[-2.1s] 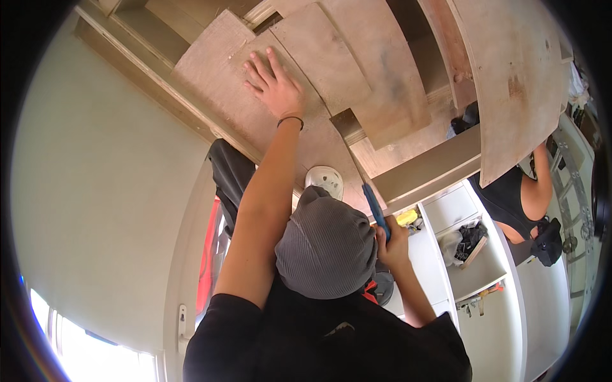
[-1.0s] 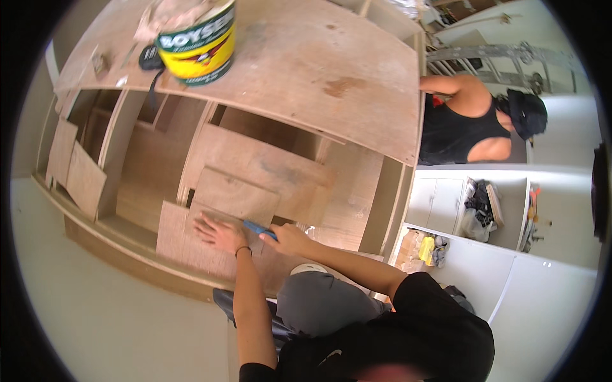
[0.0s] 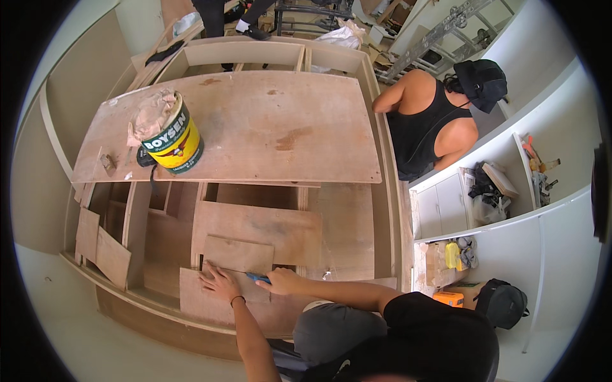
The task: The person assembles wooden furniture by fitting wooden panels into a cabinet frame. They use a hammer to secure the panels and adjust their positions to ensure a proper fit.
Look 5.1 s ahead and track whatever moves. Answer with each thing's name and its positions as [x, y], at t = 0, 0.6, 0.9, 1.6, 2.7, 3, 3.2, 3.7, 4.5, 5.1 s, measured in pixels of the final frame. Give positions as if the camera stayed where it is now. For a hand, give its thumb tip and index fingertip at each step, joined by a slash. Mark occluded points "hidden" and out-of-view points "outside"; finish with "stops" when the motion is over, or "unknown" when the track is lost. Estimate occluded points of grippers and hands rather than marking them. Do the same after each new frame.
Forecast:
hand saw with blue handle: [242, 273] [284, 282] [284, 282] [292, 282] [263, 274] [284, 278] [287, 279] [265, 276] [270, 274] [254, 276]
right hand: [258, 283]/[273, 283] [311, 295]/[323, 290] [315, 294]/[327, 290] [319, 295]/[325, 289] [295, 288]/[298, 281] [310, 287]/[318, 282] [318, 290]/[320, 284] [290, 288]/[300, 285] [295, 285]/[309, 281] [275, 286]/[283, 280]

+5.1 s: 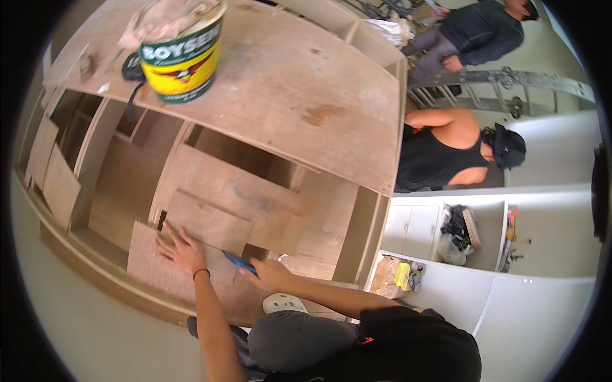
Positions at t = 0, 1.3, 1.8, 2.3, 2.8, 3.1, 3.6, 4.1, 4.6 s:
hand saw with blue handle: [220, 250] [224, 256] [235, 260] [280, 269] [246, 206] [246, 207] [240, 198] stops
left hand: [181, 230]/[163, 221] [184, 225]/[167, 216] [184, 225]/[167, 215] [182, 226]/[161, 220] [186, 243]/[170, 230] [186, 246]/[168, 233] [168, 243]/[150, 230] [172, 249]/[152, 234] [168, 251]/[141, 242]
right hand: [245, 271]/[252, 264] [255, 268]/[264, 263] [277, 270]/[285, 268] [334, 284]/[338, 277] [276, 236]/[280, 220] [275, 235]/[279, 218] [278, 252]/[287, 210] [232, 241]/[235, 238] [212, 239]/[215, 232]

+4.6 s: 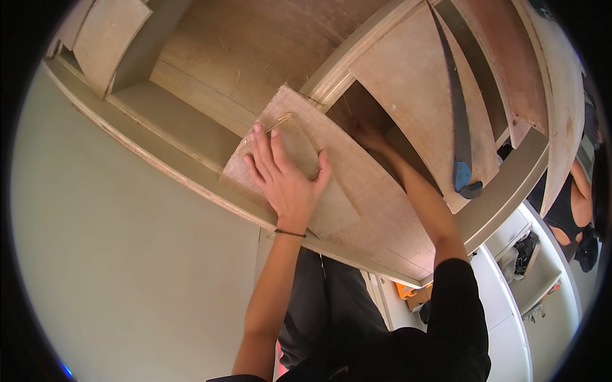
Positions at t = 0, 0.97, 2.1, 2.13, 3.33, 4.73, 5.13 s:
small rectangular plywood piece: [308, 175] [302, 172] [279, 206] [278, 206] [277, 183] [313, 189] [311, 185]
small rectangular plywood piece: hidden hidden [344, 193] [338, 192] [308, 164] [340, 190] [331, 189]
left hand: [319, 153]/[275, 128] [318, 154]/[279, 130] [247, 212]/[216, 178] [244, 210]/[219, 176] [252, 168]/[240, 148] [311, 172]/[292, 160] [288, 172]/[273, 160]
right hand: [348, 132]/[350, 122] [361, 104]/[368, 90] [362, 215]/[369, 184] [359, 216]/[364, 186] [337, 193]/[331, 156] [357, 210]/[363, 189] [355, 197]/[357, 174]

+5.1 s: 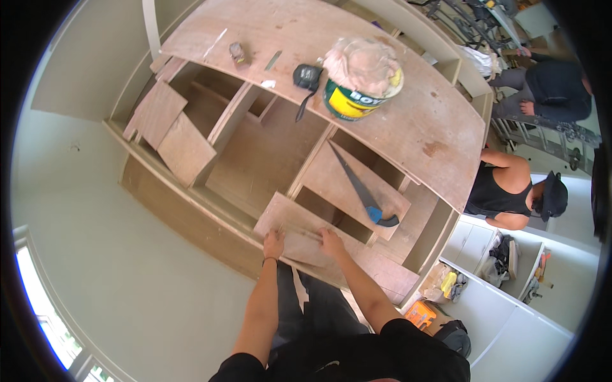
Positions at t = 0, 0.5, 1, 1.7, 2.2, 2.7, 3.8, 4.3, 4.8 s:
hand saw with blue handle: [362, 191] [362, 191] [362, 191] [362, 191] [362, 191] [362, 191] [356, 215] [290, 234] [205, 130]
small rectangular plywood piece: [300, 249] [304, 250] [304, 252] [305, 252] [304, 251] [307, 250] [317, 257] [193, 273] [154, 275]
small rectangular plywood piece: [304, 237] [306, 244] [306, 248] [306, 247] [306, 247] [309, 244] [318, 253] [191, 270] [152, 272]
left hand: [283, 233]/[276, 230] [282, 244]/[272, 231] [284, 248]/[272, 233] [286, 249]/[273, 234] [286, 248]/[273, 234] [293, 249]/[275, 234] [311, 260]/[299, 252] [181, 278]/[181, 281] [145, 277]/[148, 286]
right hand: [321, 244]/[320, 232] [359, 245]/[366, 244] [364, 244]/[377, 247] [368, 245]/[376, 247] [365, 242]/[381, 239] [367, 244]/[383, 240] [362, 253]/[374, 242] [314, 272]/[323, 262] [217, 175]/[230, 171]

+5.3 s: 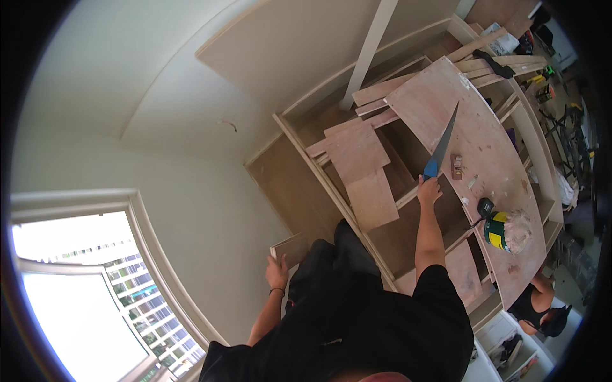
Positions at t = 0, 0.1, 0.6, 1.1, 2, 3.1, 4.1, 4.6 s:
hand saw with blue handle: [441, 148] [443, 142] [452, 127] stops
small rectangular plywood piece: [290, 251] [283, 240] [300, 184] [325, 157] [364, 128] [388, 185] [401, 205] [394, 199]
small rectangular plywood piece: [289, 248] [282, 237] [299, 181] [327, 156] [366, 126] [389, 186] [402, 205] [395, 199]
left hand: [284, 256]/[274, 261] [276, 246]/[266, 252] [280, 183]/[271, 177] [320, 130]/[322, 129] [350, 123]/[353, 106] [380, 159]/[388, 166] [388, 175]/[396, 189] [373, 166]/[393, 182]
right hand: [420, 177]/[432, 180] [421, 167]/[433, 171] [434, 148]/[446, 150] [345, 157]/[360, 152] [363, 137]/[391, 139] [373, 188]/[401, 210] [387, 218]/[424, 227] [373, 223]/[425, 224]

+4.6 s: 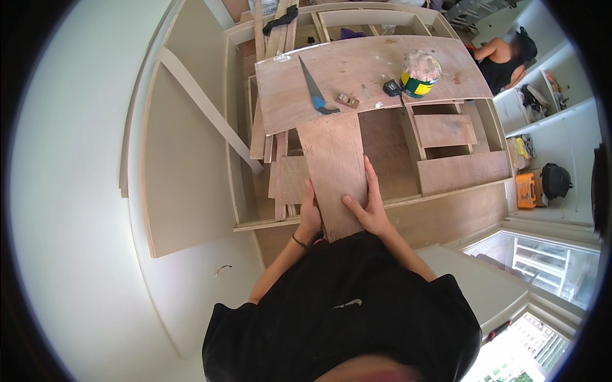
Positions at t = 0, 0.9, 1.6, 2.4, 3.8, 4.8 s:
small rectangular plywood piece: [336, 173] [327, 175] [322, 180] [332, 166] [344, 172] [334, 171]
left hand: [304, 179]/[325, 168] [286, 197]/[315, 173] [280, 126]/[297, 120] [313, 123]/[309, 120] [319, 154]/[332, 154] [291, 155]/[308, 147]
right hand: [345, 198]/[365, 158] [343, 214]/[363, 164] [332, 186]/[335, 160] [338, 174]/[351, 143] [338, 196]/[360, 160] [335, 210]/[360, 183]

